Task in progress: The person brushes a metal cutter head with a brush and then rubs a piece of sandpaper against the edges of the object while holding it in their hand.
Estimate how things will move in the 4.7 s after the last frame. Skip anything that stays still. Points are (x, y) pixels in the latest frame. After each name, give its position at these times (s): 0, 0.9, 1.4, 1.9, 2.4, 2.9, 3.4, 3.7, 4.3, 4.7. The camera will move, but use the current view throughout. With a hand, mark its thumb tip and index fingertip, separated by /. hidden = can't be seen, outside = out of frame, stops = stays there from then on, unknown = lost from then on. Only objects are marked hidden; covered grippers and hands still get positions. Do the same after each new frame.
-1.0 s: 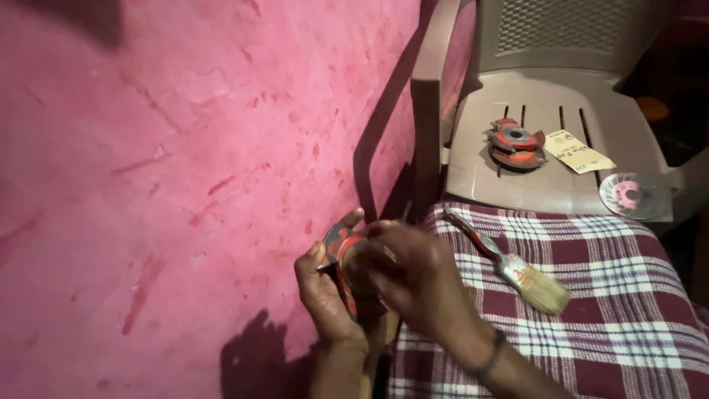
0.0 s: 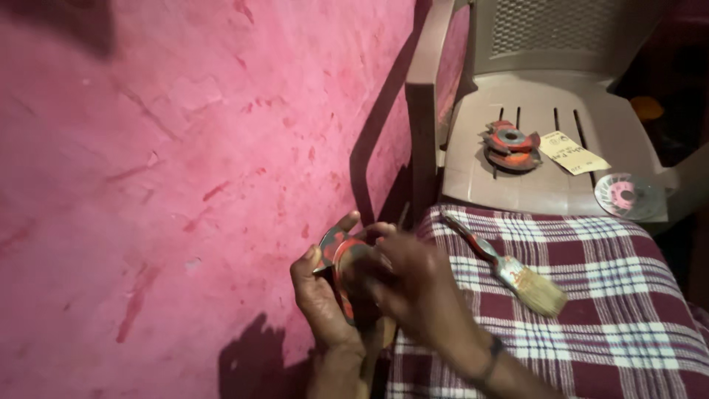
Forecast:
folded brown sandpaper piece: (370, 264) (450, 227) (433, 241) (423, 252) (368, 303) (384, 282) (384, 271) (374, 248) (347, 278) (346, 286)
left hand: (307, 241)/(352, 211) (295, 248)/(344, 220) (295, 249)/(344, 224) (303, 248)/(349, 226) (297, 248)/(340, 225) (291, 249)/(338, 225) (294, 247)/(337, 223) (294, 246)/(340, 224) (298, 247)/(341, 224) (300, 246)/(342, 217)
right hand: (357, 281)/(359, 264) (435, 224)/(437, 226) (415, 244)/(417, 238) (401, 255)/(408, 240) (372, 320)/(352, 289) (400, 308)/(372, 278) (386, 288)/(379, 236) (383, 255)/(382, 237) (360, 302)/(339, 268) (363, 309)/(339, 271)

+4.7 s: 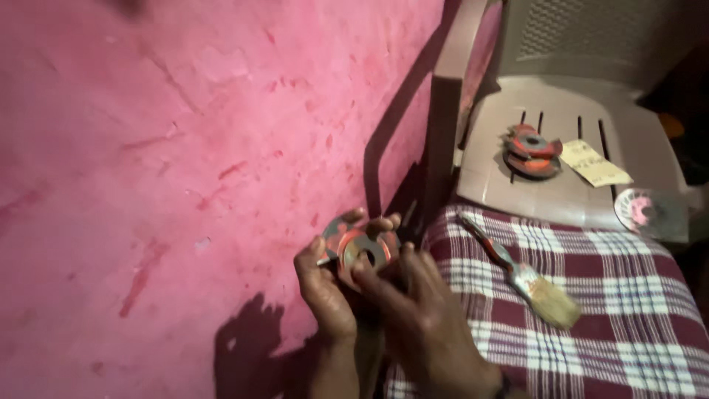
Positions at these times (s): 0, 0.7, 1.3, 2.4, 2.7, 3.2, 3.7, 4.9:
folded brown sandpaper piece: (361, 279) (363, 268) (390, 265) (378, 263) hidden hidden hidden hidden
left hand: (316, 234)/(360, 208) (315, 237)/(364, 214) (316, 235)/(365, 210) (323, 239)/(367, 212) (329, 242)/(372, 210) (323, 243)/(366, 214) stops
right hand: (375, 304)/(356, 263) (385, 290)/(355, 254) (419, 262)/(390, 248) (372, 269)/(370, 252) (378, 258)/(374, 239) (382, 258)/(367, 234) (376, 291)/(368, 265) (375, 264)/(369, 244)

